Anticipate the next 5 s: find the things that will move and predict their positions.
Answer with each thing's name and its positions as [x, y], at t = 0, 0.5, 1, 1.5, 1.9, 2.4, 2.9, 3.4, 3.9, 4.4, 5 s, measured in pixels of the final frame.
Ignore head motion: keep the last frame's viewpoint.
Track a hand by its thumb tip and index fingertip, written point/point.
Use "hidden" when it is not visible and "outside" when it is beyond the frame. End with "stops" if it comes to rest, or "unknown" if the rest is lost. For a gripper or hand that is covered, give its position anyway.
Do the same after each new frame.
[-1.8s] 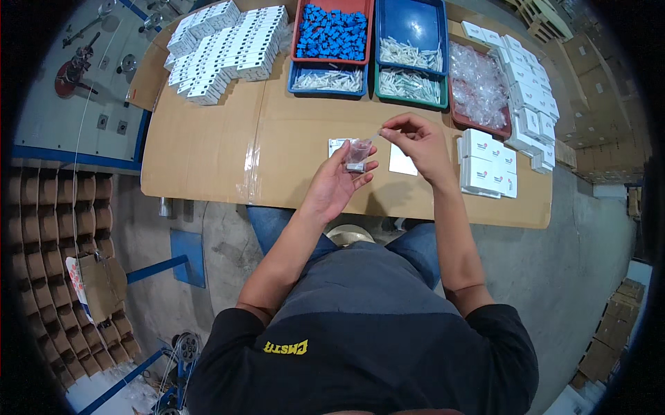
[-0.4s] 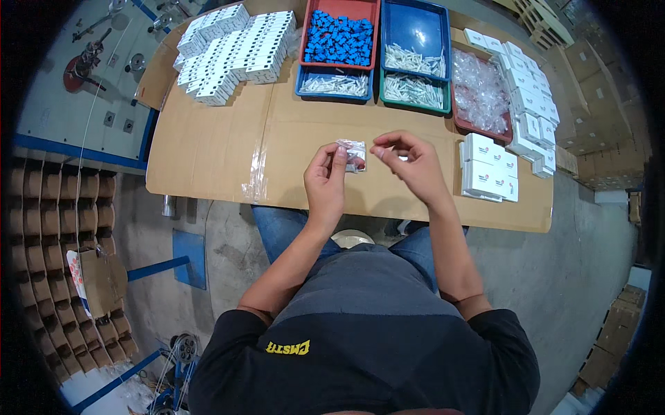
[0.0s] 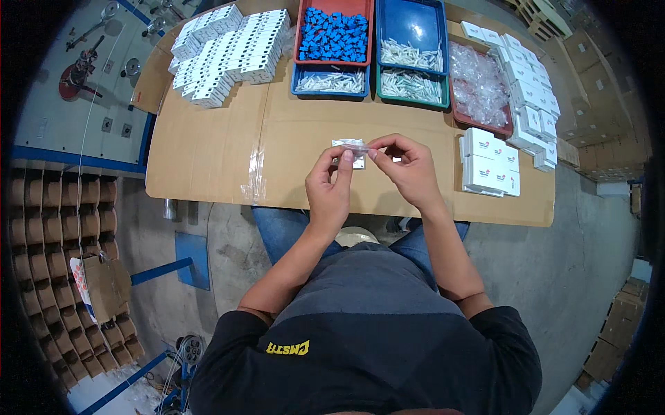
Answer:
small clear plastic bag of screws: [356, 154] [357, 153] [355, 154] [355, 159] [357, 159] [355, 161] [357, 161] [355, 160] [355, 193] [348, 159] [346, 155]
left hand: [347, 154]/[351, 148] [344, 151]/[346, 143] [341, 149]/[343, 141] [343, 150]/[346, 144] [345, 151]/[346, 145] [348, 152]/[347, 147] [349, 152]/[350, 148] [350, 161]/[350, 155] [349, 190]/[348, 186] [345, 164]/[341, 157] [340, 155]/[337, 150]
right hand: [370, 156]/[369, 149] [371, 151]/[368, 145] [367, 149]/[365, 143] [364, 151]/[363, 146] [365, 153]/[364, 149] [362, 155]/[361, 151] [360, 157]/[360, 152] [368, 159]/[367, 157] [366, 193]/[361, 185] [357, 163]/[356, 157] [357, 156]/[354, 155]

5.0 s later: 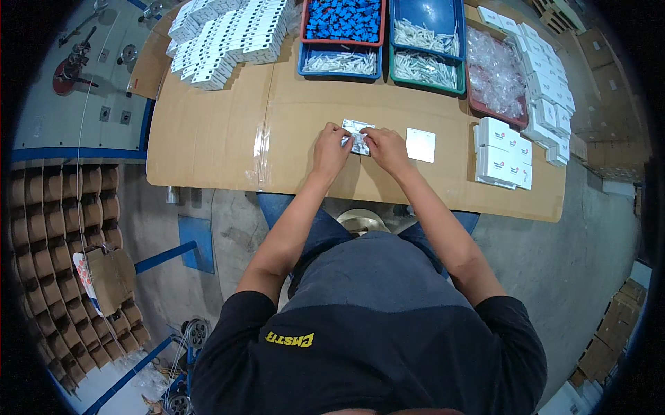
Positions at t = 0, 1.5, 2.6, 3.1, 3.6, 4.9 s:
left hand: [351, 139]/[347, 133] [353, 141]/[352, 136] [359, 143]/[355, 135] [358, 144]/[356, 139] [358, 147]/[353, 142] [363, 162]/[349, 127]
right hand: [369, 141]/[366, 138] [369, 138]/[366, 136] [372, 141]/[372, 139] [370, 149]/[369, 146] [372, 152]/[369, 147] [379, 149]/[379, 147]

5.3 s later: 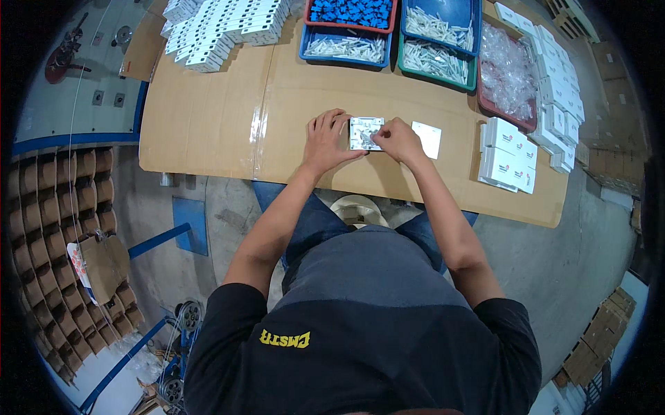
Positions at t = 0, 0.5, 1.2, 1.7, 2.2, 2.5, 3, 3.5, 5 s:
right hand: [375, 142]/[379, 140] [370, 138]/[374, 134] [373, 160]/[366, 138] [367, 166]/[369, 141] [372, 157]/[375, 136] [370, 148]/[379, 129] [373, 142]/[377, 127] [384, 140]/[381, 131] outside

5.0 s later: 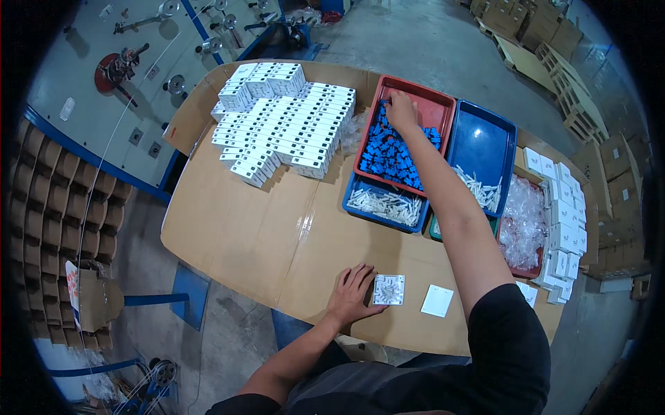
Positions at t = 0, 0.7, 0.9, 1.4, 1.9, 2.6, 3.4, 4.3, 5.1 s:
small blue connector: hidden [467, 196] [490, 234] [480, 285] [486, 293] [458, 294] [413, 264] [377, 275] [377, 275]
right hand: [388, 104]/[391, 99] [461, 202]/[472, 196] [478, 240]/[485, 230] [483, 288]/[485, 254] [498, 292]/[479, 265] [472, 288]/[465, 267] [413, 267]/[414, 257] [380, 280]/[380, 270] [406, 288]/[416, 273]

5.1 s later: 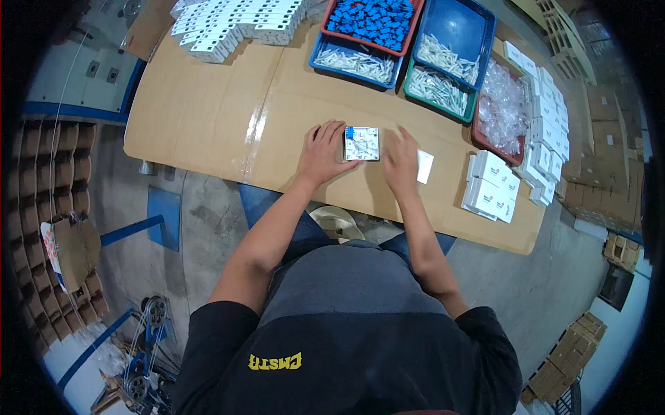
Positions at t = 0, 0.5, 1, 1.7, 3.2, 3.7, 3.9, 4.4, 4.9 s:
small clear plastic bag of screws: [362, 146] [362, 146] [356, 181] [367, 184] hidden hidden hidden hidden hidden
white square plastic box base: [362, 143] [362, 142] [358, 180] [369, 183] [370, 189] stops
white square lid with logo: [422, 166] [418, 164] [440, 185] [400, 201] [384, 220] [389, 222] [383, 219] [383, 214] [382, 213]
small blue connector: [350, 133] [350, 133] [376, 173] [383, 175] hidden hidden hidden hidden hidden
left hand: [358, 162]/[346, 126] [356, 157]/[343, 122] [339, 163]/[373, 157] [348, 156]/[384, 160] [361, 169]/[387, 171] stops
right hand: [383, 150]/[393, 134] [413, 163]/[430, 159] [442, 167]/[428, 156] [393, 184]/[402, 146] [366, 223]/[373, 179] [371, 223]/[381, 177] [368, 221]/[378, 175] [366, 221]/[375, 177] [367, 222]/[371, 180]

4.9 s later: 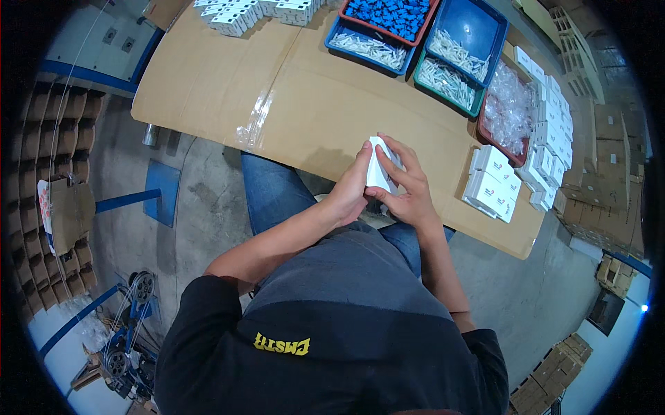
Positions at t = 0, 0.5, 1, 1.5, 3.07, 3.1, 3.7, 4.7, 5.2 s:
white square plastic box base: [372, 165] [378, 170] [375, 143] [392, 132] [379, 142] [376, 141] [428, 138] outside outside
white square lid with logo: [384, 167] [386, 160] [379, 139] [390, 137] [379, 153] [377, 149] [428, 141] outside outside
left hand: [366, 141]/[390, 149] [370, 137]/[400, 146] [358, 134]/[375, 133] [372, 147]/[377, 128] [374, 150]/[372, 130] [372, 146]/[370, 126] [327, 120]/[331, 114] [288, 103]/[272, 85] [289, 110]/[275, 91]
right hand: [367, 193]/[375, 150] [389, 167]/[393, 136] [391, 152]/[379, 157] [389, 157]/[394, 141] [389, 156]/[405, 134] [383, 160]/[402, 134] [439, 144]/[427, 133] outside outside

